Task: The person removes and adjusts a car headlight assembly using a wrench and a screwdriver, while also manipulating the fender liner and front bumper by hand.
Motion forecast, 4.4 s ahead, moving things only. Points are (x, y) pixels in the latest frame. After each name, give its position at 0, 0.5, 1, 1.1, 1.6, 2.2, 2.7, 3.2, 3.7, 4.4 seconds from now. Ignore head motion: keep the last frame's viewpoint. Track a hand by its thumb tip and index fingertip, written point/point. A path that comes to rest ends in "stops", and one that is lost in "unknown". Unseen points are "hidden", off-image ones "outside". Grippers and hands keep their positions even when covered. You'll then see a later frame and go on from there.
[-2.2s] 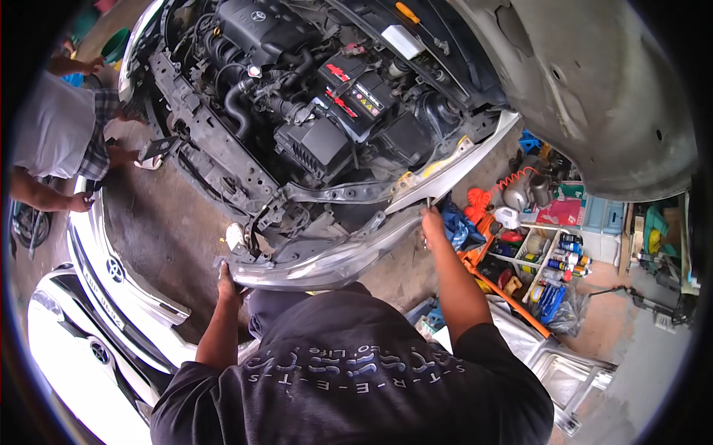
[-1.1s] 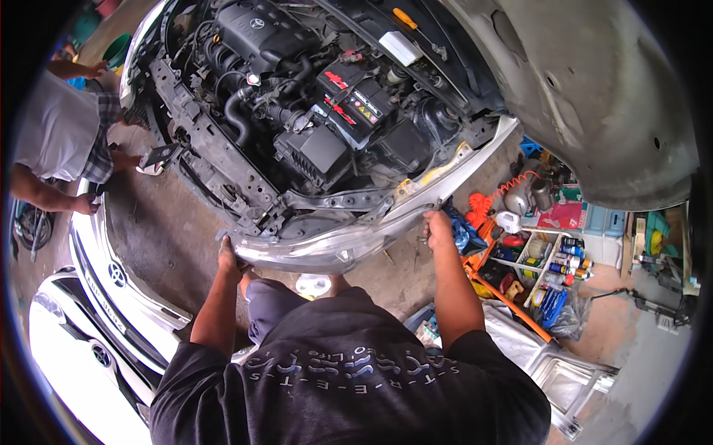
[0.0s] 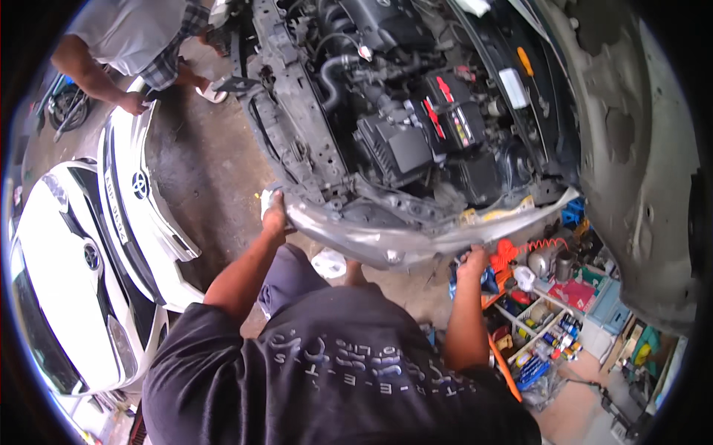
clear car headlight assembly: (368, 233) (372, 236) (371, 238) (372, 239) (371, 241) (371, 243) (365, 246) (359, 247) (361, 247) (372, 246)
metal socket wrench: (465, 255) (472, 255) (466, 247) (467, 245) (465, 252) (458, 269) (425, 285) hidden hidden hidden
left hand: (281, 189)/(288, 201) (283, 186)/(289, 199) (283, 193)/(288, 206) (284, 193)/(288, 206) (280, 196)/(285, 210) (275, 199)/(280, 209) (273, 200)/(278, 210) (269, 200)/(263, 199) (275, 190)/(272, 192) (261, 191)/(261, 193)
right hand: (473, 244)/(475, 242) (467, 249)/(472, 246) (453, 248)/(460, 241) (454, 247)/(460, 240) (451, 255)/(459, 246) (447, 271)/(452, 265) (438, 271)/(430, 272) (432, 266)/(418, 256) stops

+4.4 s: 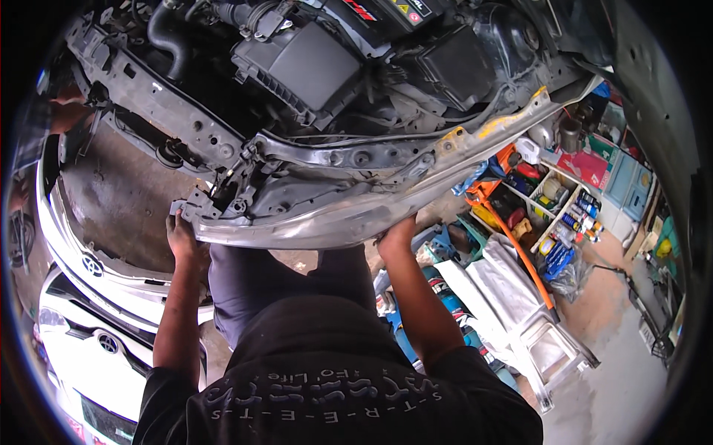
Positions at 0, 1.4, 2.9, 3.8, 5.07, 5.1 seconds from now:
clear car headlight assembly: (323, 219) (279, 232) (279, 211) stops
metal socket wrench: hidden hidden (395, 222) (389, 201) (372, 192) (373, 192)
left hand: (177, 210)/(182, 208) (198, 201)/(196, 204) (242, 252)/(237, 250) (198, 203)/(197, 195) (214, 265)/(214, 260) (212, 265)/(213, 261)
right hand: (418, 200)/(394, 190) (426, 207)/(424, 217) (390, 238)/(403, 226) (389, 220)/(404, 205) (368, 205)/(384, 189) (368, 205)/(384, 190)

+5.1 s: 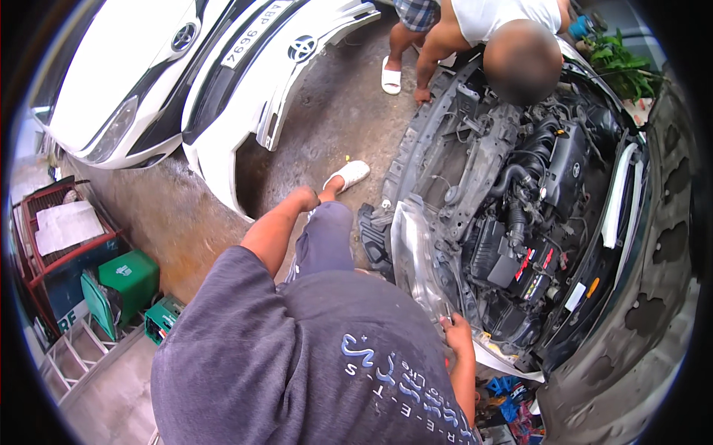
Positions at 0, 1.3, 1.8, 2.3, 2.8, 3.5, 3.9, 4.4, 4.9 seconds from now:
metal socket wrench: (448, 318) hidden hidden hidden (471, 232) (285, 173) (293, 189) (277, 191) (295, 189)
left hand: (318, 204)/(314, 200) (380, 187)/(377, 178) outside outside (475, 230)/(469, 244) (286, 186)/(278, 185) (303, 199)/(295, 198) (283, 202)/(277, 200) (300, 202)/(291, 199)
right hand: (442, 319)/(448, 322) (431, 337)/(432, 339) (439, 349)/(440, 351) (441, 335)/(440, 337) (469, 278)/(482, 253) (554, 309)/(556, 307) (562, 312)/(564, 310) stops

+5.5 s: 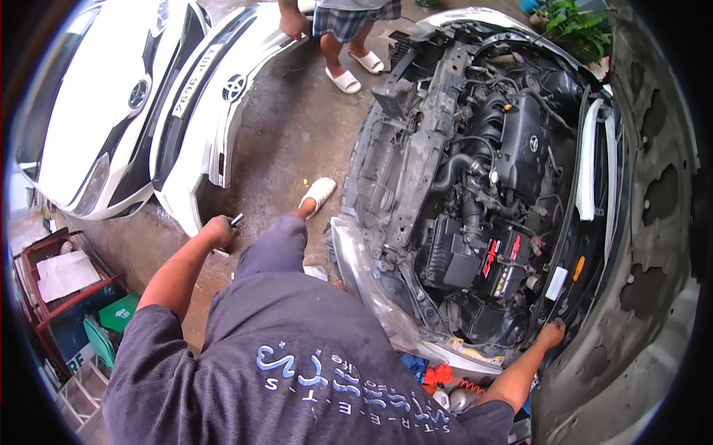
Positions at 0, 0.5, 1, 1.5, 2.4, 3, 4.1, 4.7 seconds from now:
metal socket wrench: (234, 221) (249, 216) (235, 218) (229, 202) (231, 197) (229, 203) (238, 179) (230, 184)
left hand: (238, 233)/(234, 231) (253, 228)/(246, 225) (239, 228)/(232, 226) (233, 214)/(227, 216) (236, 209)/(231, 203) (229, 215)/(224, 210) (242, 193)/(235, 191) (232, 207)/(238, 182)
right hand: (556, 322)/(559, 316) (542, 336)/(543, 329) (541, 327)/(542, 324) (545, 326)/(546, 321) (548, 293)/(549, 285) (537, 315)/(537, 315) (536, 317)/(534, 318) (534, 317)/(532, 319)

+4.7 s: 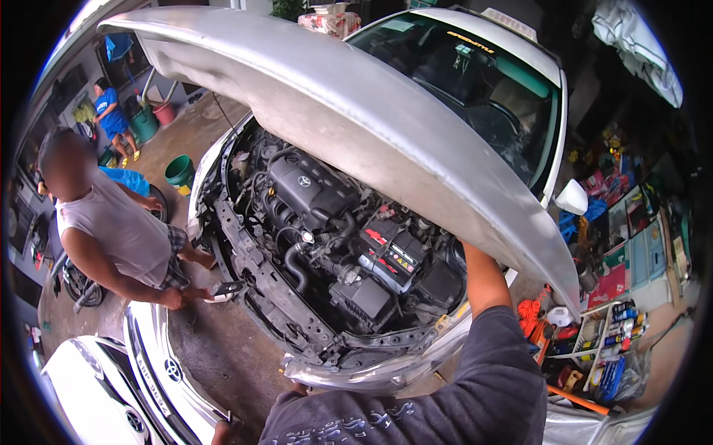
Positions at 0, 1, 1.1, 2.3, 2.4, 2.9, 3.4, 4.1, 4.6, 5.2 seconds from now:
metal socket wrench: (231, 419) (306, 337) (307, 337) (312, 346) (311, 346) (324, 348) (302, 349) (298, 350) (270, 356) (245, 388)
small metal bolt: hidden (326, 341) (327, 341) (334, 352) (333, 352) (337, 360) (325, 357) (328, 356) hidden hidden
left hand: (247, 429)/(234, 414) (325, 338)/(325, 346) (326, 340)/(327, 346) (335, 354)/(335, 356) (334, 355)/(334, 358) (328, 356)/(324, 348) (321, 355)/(322, 358) (320, 351)/(318, 360) (289, 362)/(292, 361) (262, 389)/(265, 389)
right hand: (463, 223)/(466, 225) (333, 343)/(335, 340) (335, 343)/(336, 341) (338, 350)/(340, 352) (338, 353)/(340, 354) (335, 356)/(337, 357) (330, 355)/(331, 355) (328, 360)/(328, 357) (445, 235)/(447, 232) (436, 212)/(445, 210)

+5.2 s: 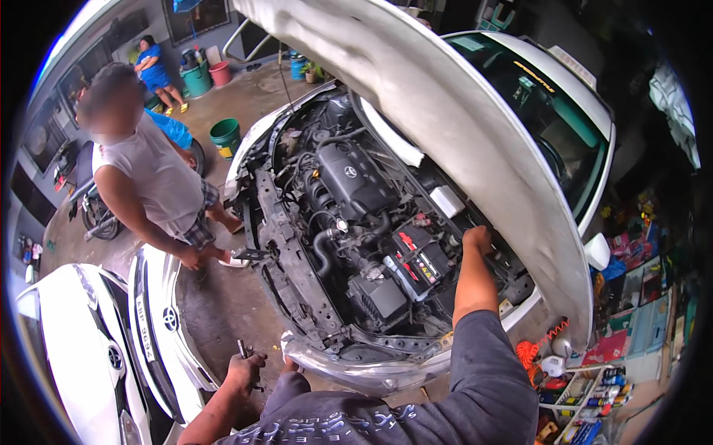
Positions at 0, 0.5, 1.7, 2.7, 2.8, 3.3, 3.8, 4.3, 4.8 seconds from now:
metal socket wrench: (244, 354) (244, 349) (249, 312) (349, 351) (341, 352) (269, 335) (336, 366) (369, 364) (373, 387)
small metal bolt: hidden hidden hidden (378, 357) (390, 353) (389, 360) (389, 367) (405, 381) (401, 396)
left hand: (261, 359)/(264, 359) (260, 354)/(263, 355) (268, 318)/(274, 312) (373, 354)/(372, 357) (365, 356)/(364, 361) (278, 344)/(283, 347) (356, 368)/(358, 365) (393, 372)/(390, 370) (395, 395)/(394, 395)
right hand: (471, 233)/(479, 233) (478, 228)/(481, 229) (484, 238)/(484, 238) (382, 353)/(383, 353) (395, 349)/(395, 349) outside/(261, 443) (387, 368)/(387, 366) (413, 375)/(409, 372) (406, 401)/(402, 390)

